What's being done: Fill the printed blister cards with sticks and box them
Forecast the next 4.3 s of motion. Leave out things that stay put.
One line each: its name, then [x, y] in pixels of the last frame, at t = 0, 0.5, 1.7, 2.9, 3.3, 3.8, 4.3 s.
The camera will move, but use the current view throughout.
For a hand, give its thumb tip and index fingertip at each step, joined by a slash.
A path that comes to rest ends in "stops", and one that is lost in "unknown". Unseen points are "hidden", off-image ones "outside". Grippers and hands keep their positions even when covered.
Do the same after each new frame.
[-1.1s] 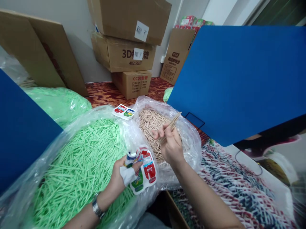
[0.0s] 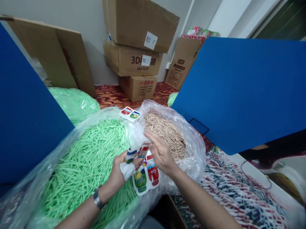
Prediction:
printed blister card pouch: [136, 155] [125, 161] [100, 163] [90, 155] [99, 157] [103, 162] [103, 162]
bunch of green sticks: hidden hidden hidden [116, 167] [121, 142] [109, 146] hidden
left hand: [141, 159]/[138, 159] [127, 166]/[125, 168] [103, 173]/[90, 184] [95, 163]/[93, 166] [101, 170]/[93, 177] [105, 171]/[100, 177] [106, 171]/[101, 173]
right hand: [148, 147]/[140, 136] [128, 160]/[132, 159] [107, 213]/[113, 210] [111, 163]/[109, 163] [117, 140]/[114, 142] [103, 148]/[99, 153] [113, 145]/[112, 130]

